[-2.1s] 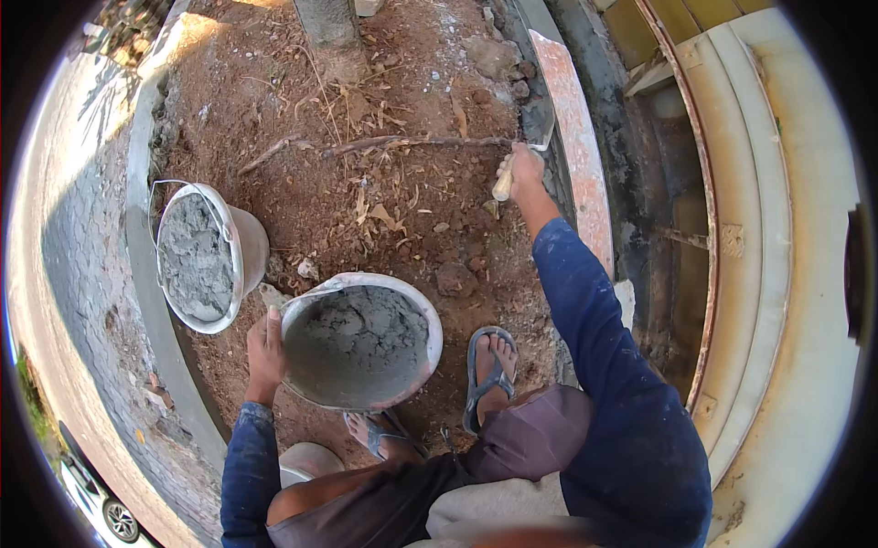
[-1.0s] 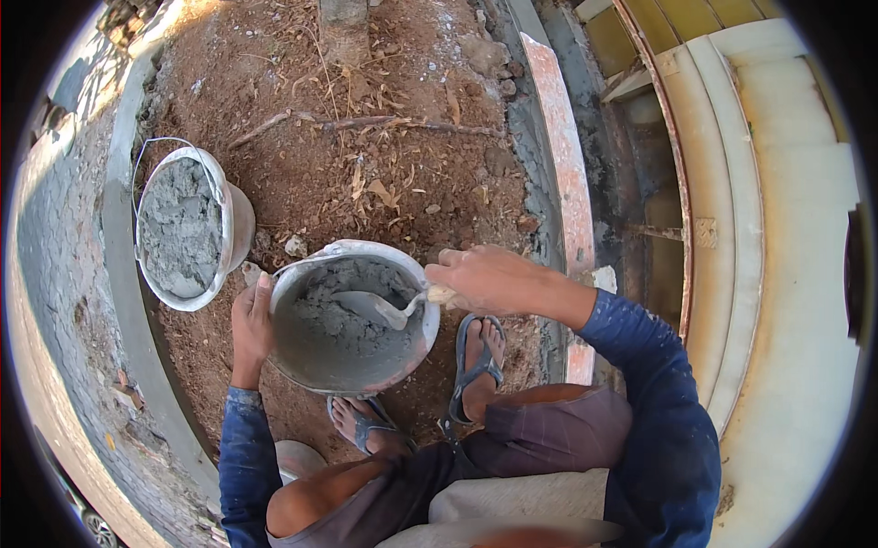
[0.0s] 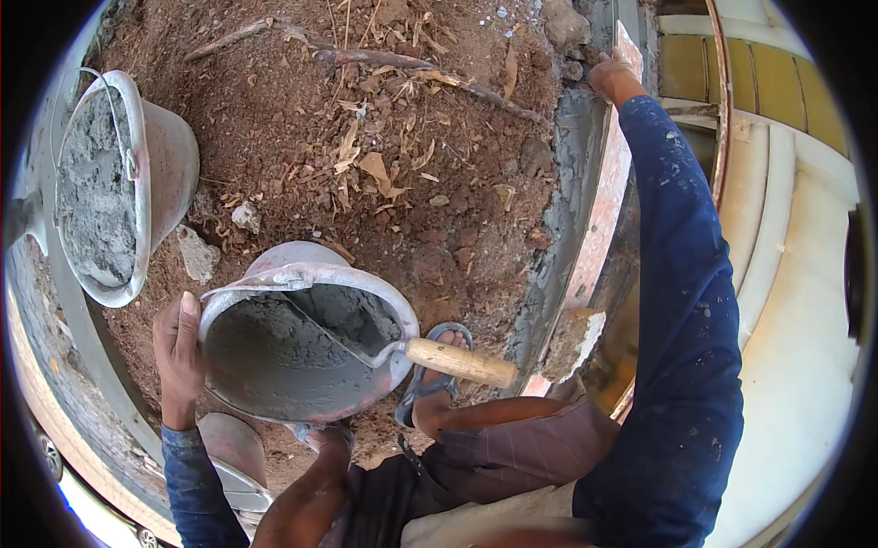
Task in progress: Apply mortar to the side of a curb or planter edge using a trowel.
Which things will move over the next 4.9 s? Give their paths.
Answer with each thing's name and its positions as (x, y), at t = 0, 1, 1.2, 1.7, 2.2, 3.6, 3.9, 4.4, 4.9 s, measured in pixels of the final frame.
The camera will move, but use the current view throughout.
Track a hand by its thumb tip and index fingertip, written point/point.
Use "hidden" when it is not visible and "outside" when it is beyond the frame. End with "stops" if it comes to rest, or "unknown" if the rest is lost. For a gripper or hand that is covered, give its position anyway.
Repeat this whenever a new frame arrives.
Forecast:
steel trowel with wooden handle: (395, 349) (395, 349) (389, 350) (400, 377) (423, 289) (419, 270) (491, 169) (570, 137) (425, 266)
white bucket partly filled with mortar: (307, 336) (310, 339) (309, 344) (338, 382) (302, 372) (298, 355) (299, 350) (306, 351) (302, 363)
left hand: (184, 295)/(191, 330) (188, 287)/(205, 314) (190, 295)/(209, 323) (232, 359)/(266, 354) (222, 354)/(251, 340) (184, 347)/(219, 335) (181, 349)/(217, 333) (189, 352)/(227, 339) (206, 340)/(241, 324)
right hand: (599, 88)/(603, 88) (529, 216)/(537, 210) (447, 346)/(476, 313) (457, 392)/(454, 364) (464, 316)/(460, 303) (459, 324)/(481, 305) (515, 226)/(523, 215) (566, 179)/(573, 185) (470, 291)/(469, 279)

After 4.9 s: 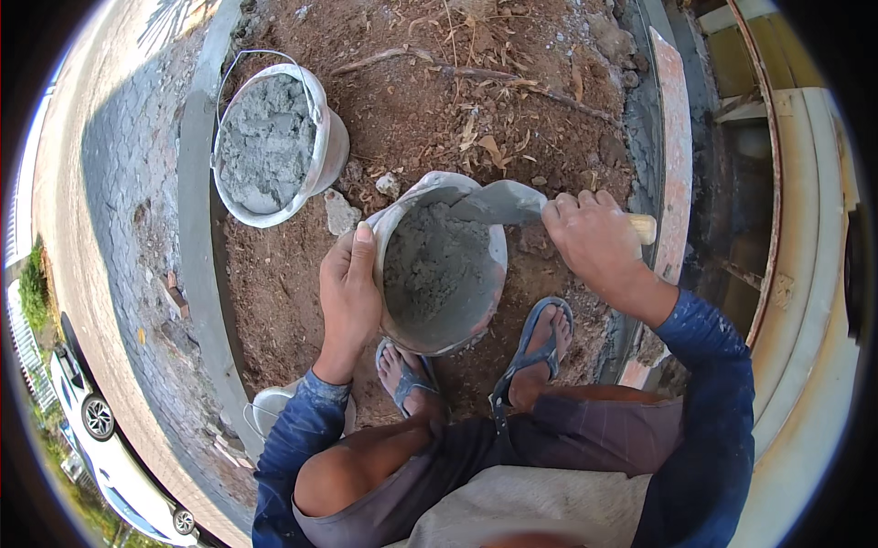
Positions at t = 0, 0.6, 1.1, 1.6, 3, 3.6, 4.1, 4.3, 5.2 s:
steel trowel with wooden handle: (532, 208) (518, 216) (647, 107) (548, 200) (639, 86) (536, 194) (475, 281) (506, 210) (641, 82)
white bucket partly filled with mortar: (435, 264) (428, 268) (439, 256) (439, 254) (444, 243) (444, 249) (442, 258) (432, 265) (439, 247)
left hand: (364, 227)/(388, 234) (337, 235)/(367, 245) (343, 234)/(372, 253) (356, 223)/(385, 234) (344, 216)/(378, 233) (363, 214)/(392, 228) (360, 224)/(388, 229) (337, 226)/(368, 237) (340, 228)/(372, 242)
right hand: (568, 228)/(566, 220) (574, 250)/(579, 236) (648, 118)/(652, 130) (597, 203)/(592, 193) (641, 99)/(643, 105) (589, 212)/(577, 192) (545, 285)/(536, 270) (564, 238)/(575, 225) (634, 86)/(632, 91)

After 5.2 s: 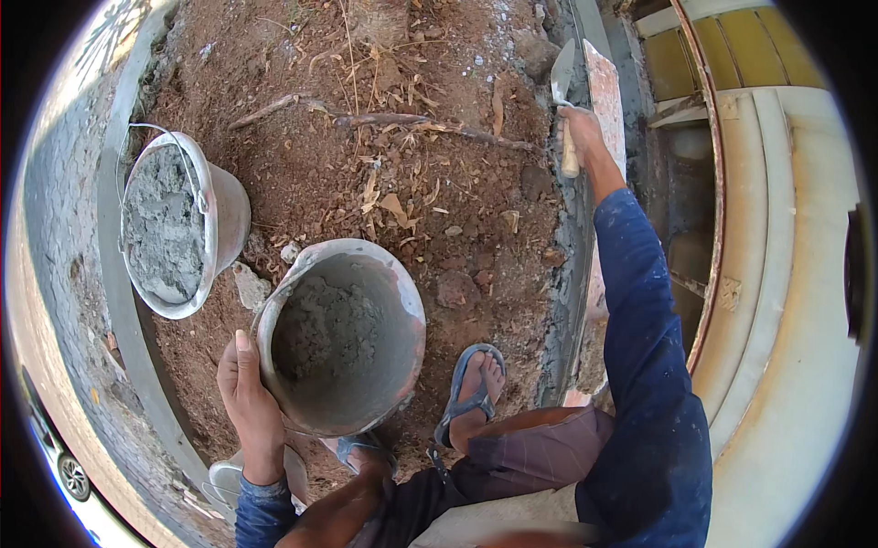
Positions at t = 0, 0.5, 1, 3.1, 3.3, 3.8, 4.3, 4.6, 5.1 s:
steel trowel with wooden handle: (564, 103) (475, 152) (475, 152) (453, 160) (541, 132) (553, 129) (555, 117) (562, 114) (557, 132)
left hand: (238, 334)/(273, 338) (236, 336)/(270, 337) (241, 335)/(271, 330) (247, 335)/(278, 338) (248, 336)/(280, 340) (248, 339)/(279, 355) stops
right hand: (556, 108)/(554, 114) (521, 157)/(523, 170) (579, 178)/(580, 172) (473, 218)/(489, 203) (541, 153)/(550, 148) (548, 128)/(556, 130) (536, 112)/(541, 117) (542, 108)/(550, 114) (538, 125)/(549, 133)

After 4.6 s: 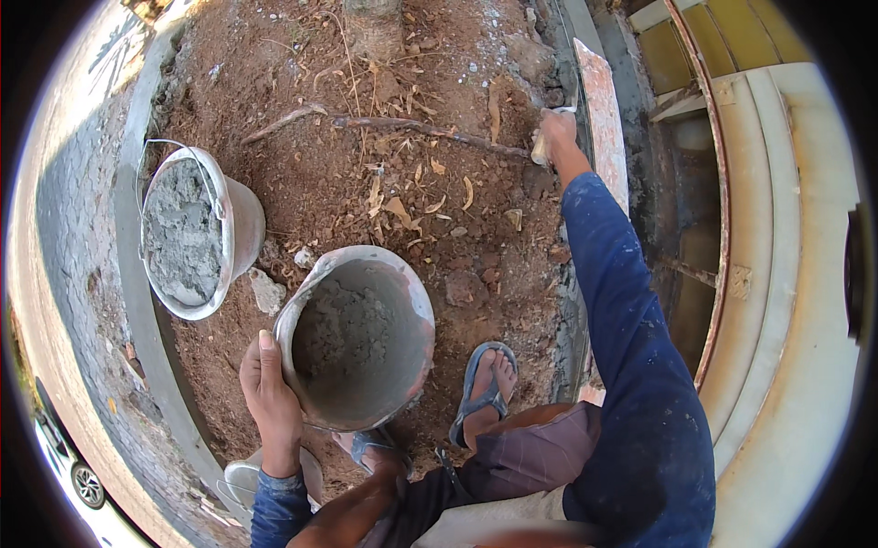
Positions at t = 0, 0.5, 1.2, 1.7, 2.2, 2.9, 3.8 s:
steel trowel with wooden handle: (561, 114) (557, 132) (561, 102) (556, 93) (561, 114) (560, 198) (556, 204)
left hand: (261, 333)/(293, 345) (260, 334)/(291, 344) (260, 333)/(292, 346) (262, 331)/(294, 344) (260, 336)/(291, 338) (255, 337)/(285, 334) (255, 334)/(288, 328)
right hand: (540, 110)/(549, 114) (537, 125)/(549, 133) (542, 100)/(545, 106) (535, 89)/(535, 94) (540, 108)/(546, 115) (536, 199)/(546, 203) (528, 213)/(538, 212)

